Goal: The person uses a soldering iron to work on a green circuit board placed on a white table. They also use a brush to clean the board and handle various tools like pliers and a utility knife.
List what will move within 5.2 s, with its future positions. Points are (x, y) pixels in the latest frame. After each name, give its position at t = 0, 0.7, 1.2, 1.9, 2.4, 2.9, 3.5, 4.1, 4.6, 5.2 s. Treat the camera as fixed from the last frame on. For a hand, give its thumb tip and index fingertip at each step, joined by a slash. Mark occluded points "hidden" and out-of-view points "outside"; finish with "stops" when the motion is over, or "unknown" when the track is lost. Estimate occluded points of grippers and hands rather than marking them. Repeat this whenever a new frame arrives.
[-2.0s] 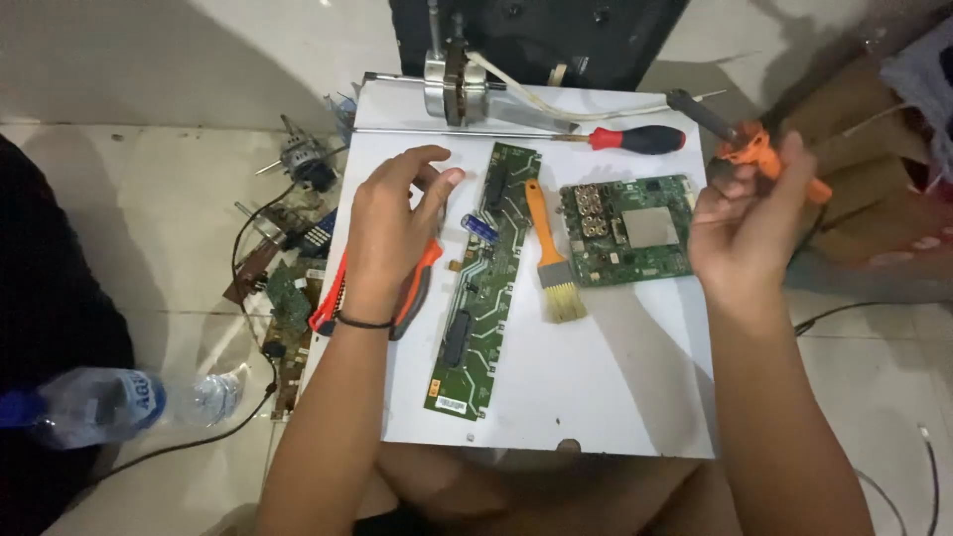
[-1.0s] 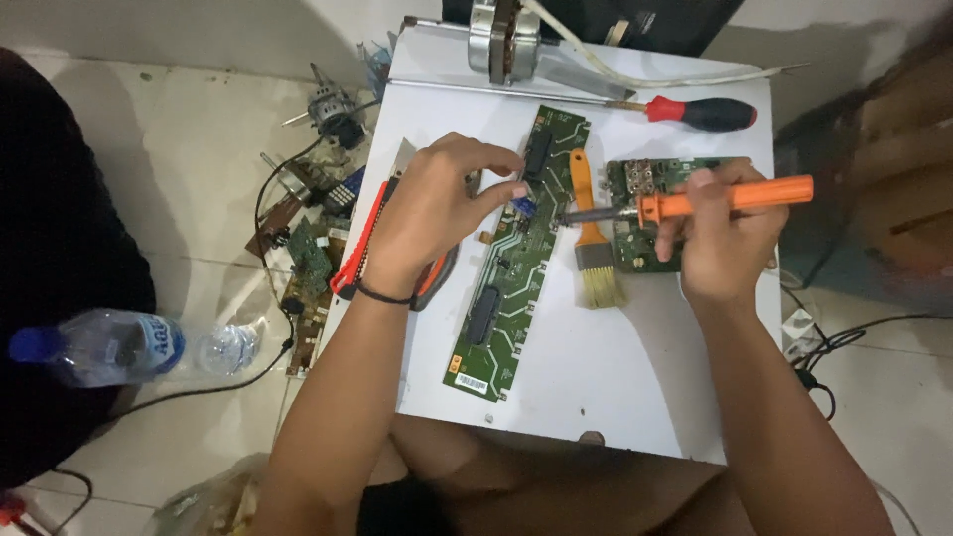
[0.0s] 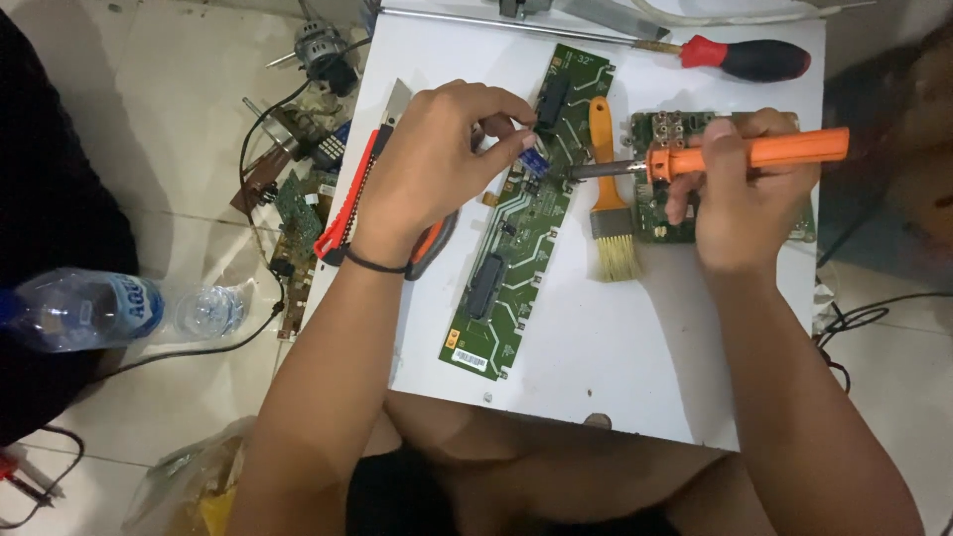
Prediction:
orange soldering iron: (704, 158) (701, 158) (712, 157) outside outside outside (845, 35) (765, 98) (798, 118) (881, 72)
left hand: (529, 138)/(533, 122) (527, 135)/(534, 123) (528, 136)/(537, 120) (634, 170)/(635, 150) (673, 192)/(684, 219) (711, 239)/(679, 230) (501, 98)/(503, 100) (511, 103)/(510, 86) (535, 136)/(536, 117) (532, 131)/(531, 114)
right hand: (718, 126)/(720, 147) (718, 126)/(720, 149) (714, 126)/(722, 149) outside outside outside (889, 33)/(860, 55) (807, 62)/(797, 87) (737, 92)/(718, 110) (832, 67)/(817, 98)

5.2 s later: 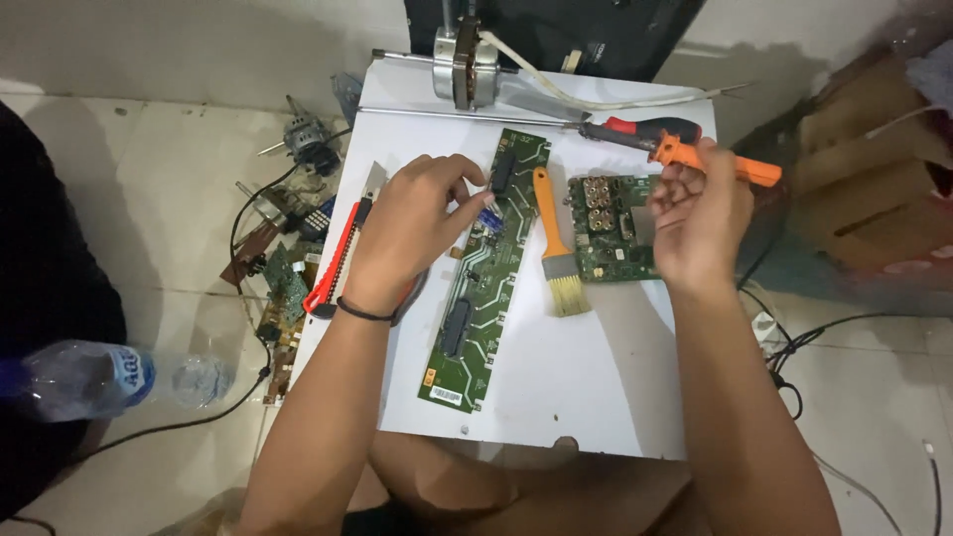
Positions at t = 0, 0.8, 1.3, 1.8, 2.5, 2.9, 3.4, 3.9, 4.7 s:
orange soldering iron: (685, 153) (703, 255) (691, 257) (690, 270) (700, 257) stops
orange-handled paintbrush: (555, 247) (555, 247) (555, 247) (555, 247) (547, 231) (589, 191) (532, 245) (539, 270) (820, 209)
left hand: (483, 199)/(482, 186) (480, 199)/(483, 189) (479, 198)/(482, 190) (481, 196)/(482, 188) (476, 204)/(477, 198) (478, 206)/(472, 201) (480, 210)/(478, 204) (484, 211)/(482, 205) (488, 205)/(482, 217)
right hand: (701, 142)/(699, 163) (731, 262)/(719, 279) (715, 269)/(676, 267) (731, 302)/(729, 295) (534, 253)/(558, 241) (577, 204)/(576, 196) (524, 256)/(508, 255) (527, 283)/(514, 287) (769, 220)/(772, 203)

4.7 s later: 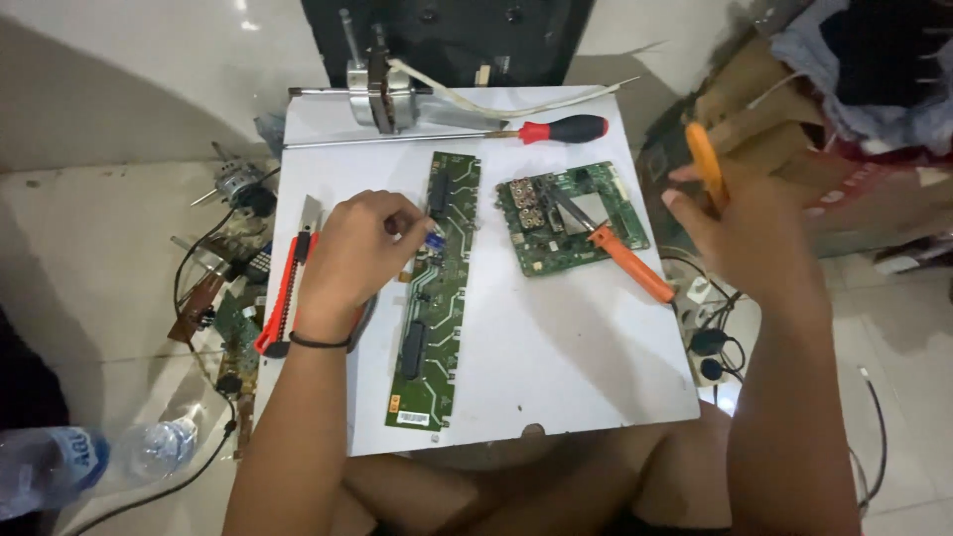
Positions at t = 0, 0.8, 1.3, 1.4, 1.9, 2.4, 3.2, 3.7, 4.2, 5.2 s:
orange-handled paintbrush: (712, 182) (668, 168) (686, 162) (719, 149) (470, 187) (445, 161) (473, 198) (480, 193) (483, 193) (447, 265)
left hand: (423, 224)/(420, 235) (420, 227)/(420, 226) (422, 226)/(422, 227) (423, 224)/(423, 226) (432, 246)/(425, 244) (433, 246)/(423, 242) (429, 253)/(422, 243) (428, 245)/(422, 238) (427, 250)/(423, 242) (419, 239)/(414, 236)
right hand: (672, 198)/(674, 182) (644, 192)/(658, 207) (657, 177)/(670, 202) (683, 150)/(691, 171) (461, 186)/(447, 184) (438, 144)/(434, 144) (464, 189)/(466, 191) (472, 178)/(471, 185) (473, 193)/(470, 193) (433, 260)/(425, 264)

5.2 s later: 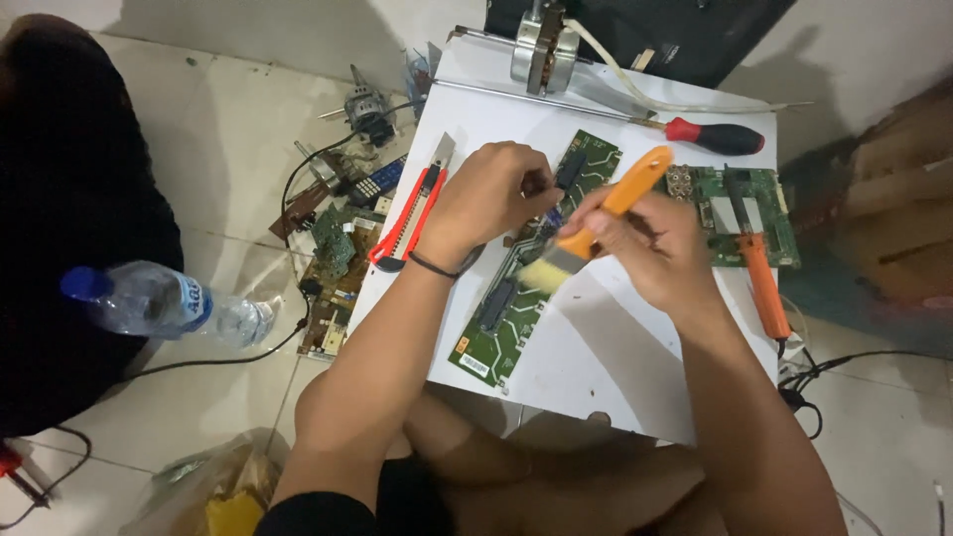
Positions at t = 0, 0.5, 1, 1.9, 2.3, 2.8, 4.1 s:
orange-handled paintbrush: (593, 226) (572, 239) (551, 261) (546, 248) (523, 265) (532, 256) (620, 225)
right hand: (582, 217)/(566, 221) (558, 239)/(550, 236) (535, 262)/(526, 266) (530, 254)/(526, 243) (511, 267)/(510, 262) (510, 260)/(510, 256) (603, 195)/(604, 221)

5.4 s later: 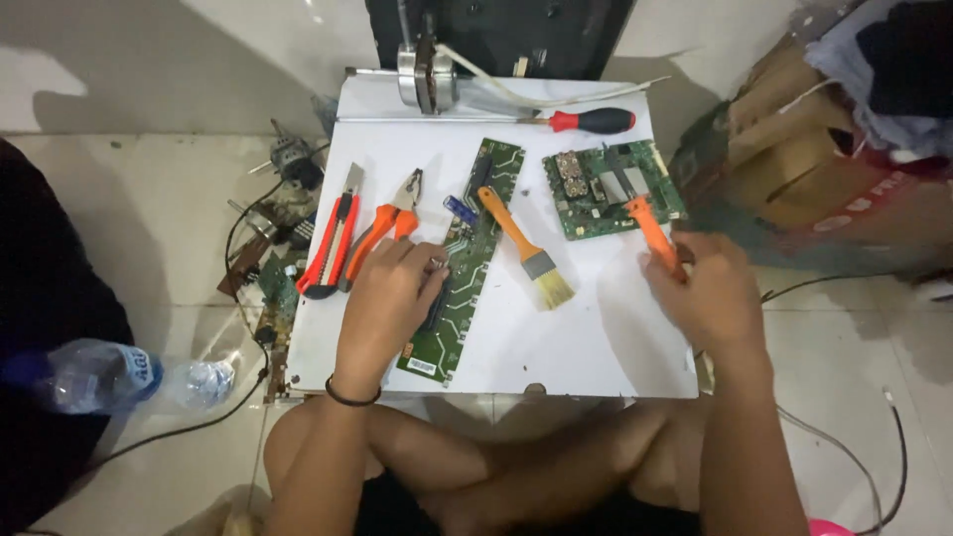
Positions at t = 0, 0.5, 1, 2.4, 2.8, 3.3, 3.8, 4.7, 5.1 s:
orange soldering iron: (646, 220) (631, 260) (629, 266) (565, 185) (555, 203) stops
left hand: (443, 272)/(439, 256) (640, 280)/(639, 274) (658, 269)/(678, 273) (427, 266)/(430, 260) (426, 269)/(423, 263) (420, 259)/(430, 258) stops
right hand: (651, 259)/(668, 252) (658, 295)/(666, 271) (666, 341)/(674, 289) (561, 182)/(561, 179) (554, 183)/(546, 204) (556, 183)/(554, 211) (550, 185)/(544, 212) stops

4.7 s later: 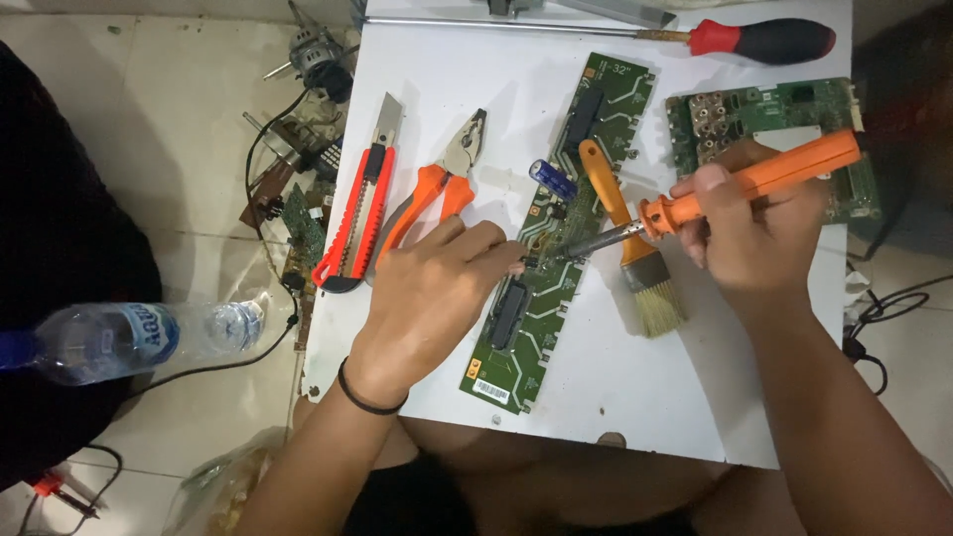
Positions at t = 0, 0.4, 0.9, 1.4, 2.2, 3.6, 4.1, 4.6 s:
right hand: (703, 171)/(687, 211) (709, 170)/(689, 210) (710, 171)/(692, 209) (709, 170)/(695, 207) (710, 170)/(706, 216) (712, 174)/(703, 215) (711, 167)/(697, 215) (715, 163)/(704, 211)

